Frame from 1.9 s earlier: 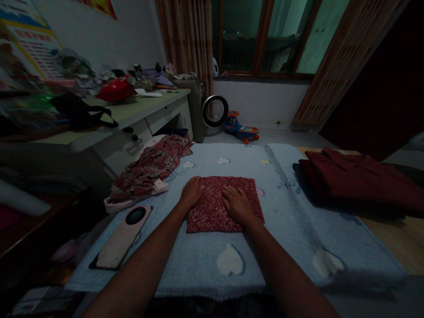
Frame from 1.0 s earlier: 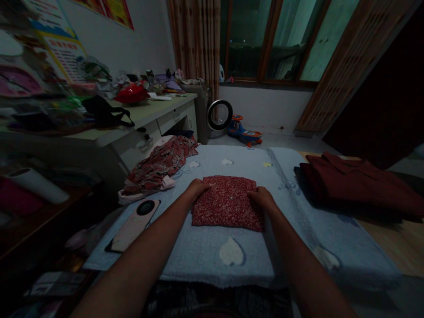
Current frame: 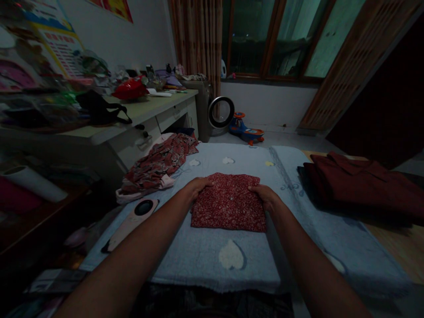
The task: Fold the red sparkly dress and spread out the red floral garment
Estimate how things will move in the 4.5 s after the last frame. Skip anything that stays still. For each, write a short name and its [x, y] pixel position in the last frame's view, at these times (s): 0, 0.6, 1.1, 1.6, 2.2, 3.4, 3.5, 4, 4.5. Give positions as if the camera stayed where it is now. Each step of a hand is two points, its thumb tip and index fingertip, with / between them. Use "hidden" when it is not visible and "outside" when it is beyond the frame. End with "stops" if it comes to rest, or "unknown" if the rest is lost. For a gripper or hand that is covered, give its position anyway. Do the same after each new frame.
red patterned collared garment: [229, 201] [238, 165] [231, 191] [229, 209] stops
left hand: [217, 185]/[214, 184] [218, 159]/[209, 144] [206, 201]/[206, 181] [189, 228]/[201, 228] [213, 226]/[220, 222] [224, 212]/[229, 212] stops

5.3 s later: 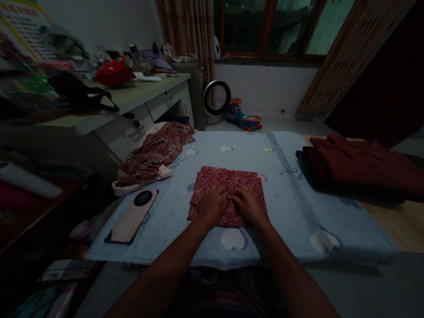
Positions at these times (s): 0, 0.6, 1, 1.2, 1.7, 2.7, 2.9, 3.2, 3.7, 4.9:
left hand: [226, 199]/[227, 200] [227, 197]/[227, 198] [227, 199]/[227, 198] [227, 200]/[227, 198] [228, 200]/[227, 199] [225, 201]/[229, 198] [221, 200]/[226, 199] [214, 205]/[219, 197] [210, 204]/[215, 203] [219, 183]/[219, 175]

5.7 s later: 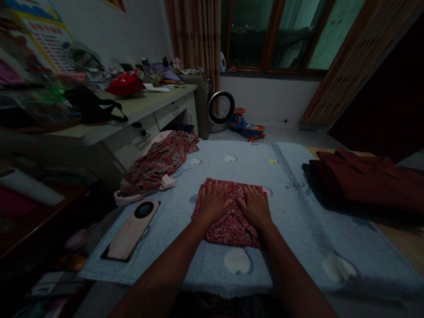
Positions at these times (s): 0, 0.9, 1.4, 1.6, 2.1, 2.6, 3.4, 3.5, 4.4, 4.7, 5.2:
left hand: [231, 201]/[225, 186] [212, 205]/[209, 192] [207, 203]/[200, 202] [209, 203]/[207, 199] [214, 209]/[215, 197] [218, 190]/[225, 179] [203, 207]/[202, 205] [205, 211]/[203, 209] [226, 215]/[211, 197] [215, 212]/[208, 189] [213, 227]/[207, 221]
right hand: [240, 199]/[244, 188] [253, 202]/[254, 192] [260, 206]/[265, 210] [260, 207]/[263, 210] [259, 204]/[265, 190] [265, 211]/[263, 198] [267, 194]/[266, 191] [260, 189]/[260, 186] [248, 189]/[246, 189] [250, 196]/[244, 189] [239, 181]/[237, 175]

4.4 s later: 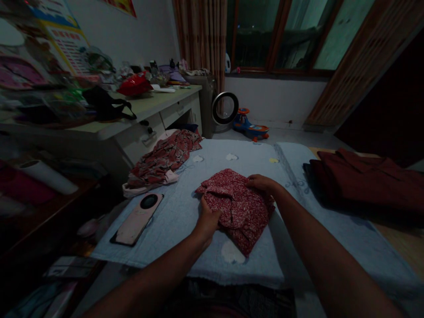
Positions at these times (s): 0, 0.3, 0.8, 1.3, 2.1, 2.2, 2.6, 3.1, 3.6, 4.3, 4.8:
red patterned collared garment: [237, 207] [235, 207] [229, 209] [229, 211] [231, 201] [231, 202] [231, 203] [232, 201] [230, 201] [228, 204] [228, 206]
left hand: [224, 209]/[211, 192] [214, 205]/[209, 184] [212, 219]/[207, 214] [225, 232]/[223, 228] [203, 195]/[203, 193] [202, 194]/[203, 192] [215, 212]/[214, 206] [213, 199]/[213, 194] [206, 186]/[207, 184] [200, 203]/[197, 192] [207, 185]/[210, 182]
right hand: [247, 186]/[245, 186] [249, 193]/[243, 186] [239, 178]/[237, 172] [228, 182]/[224, 178] [252, 181]/[249, 180] [253, 182]/[250, 181] [248, 179]/[247, 179] [245, 179]/[244, 180] [257, 192]/[253, 190] [258, 205]/[261, 193] [250, 189]/[250, 186]

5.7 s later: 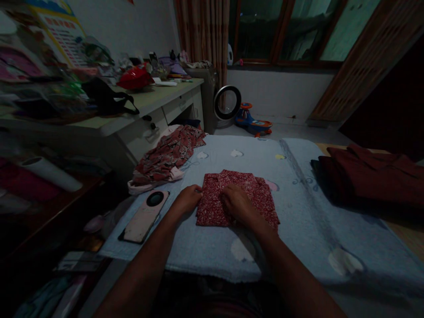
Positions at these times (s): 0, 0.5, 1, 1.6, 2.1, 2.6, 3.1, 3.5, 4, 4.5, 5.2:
left hand: [203, 195]/[204, 193] [200, 206]/[201, 211] [203, 209]/[201, 216] [202, 216]/[199, 225] [202, 215]/[199, 225] [218, 197]/[220, 185] [227, 191]/[227, 180] [257, 186]/[262, 184] [258, 182]/[261, 183] [259, 178]/[262, 178] [256, 185]/[262, 175]
right hand: [225, 195]/[221, 198] [217, 178]/[213, 173] [218, 175]/[215, 174] [216, 173]/[213, 173] [214, 177]/[211, 170] [229, 177]/[225, 171] [277, 199]/[274, 196] [277, 206]/[273, 203] [275, 212]/[274, 208] [276, 218]/[270, 217] [274, 218]/[273, 225]

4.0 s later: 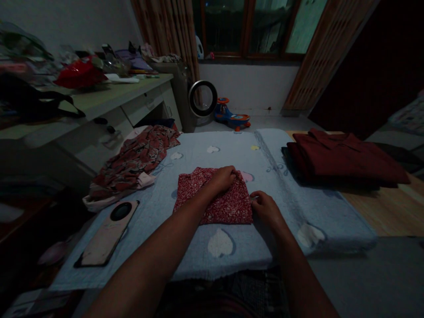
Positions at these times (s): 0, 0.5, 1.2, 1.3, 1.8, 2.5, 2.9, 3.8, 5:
left hand: [233, 176]/[236, 176] [233, 171]/[236, 171] [232, 179]/[236, 168] [229, 182]/[235, 172] [196, 172]/[196, 168] [195, 174]/[192, 169] [185, 177]/[187, 178] [196, 188]/[195, 178] [217, 197]/[215, 181]
right hand: [250, 202]/[249, 199] [250, 208]/[245, 208] [250, 208]/[249, 215] [250, 209]/[250, 213] [235, 174]/[231, 173] [227, 172]/[227, 168] [215, 184]/[215, 179] [214, 186]/[215, 177] [219, 185]/[219, 175]

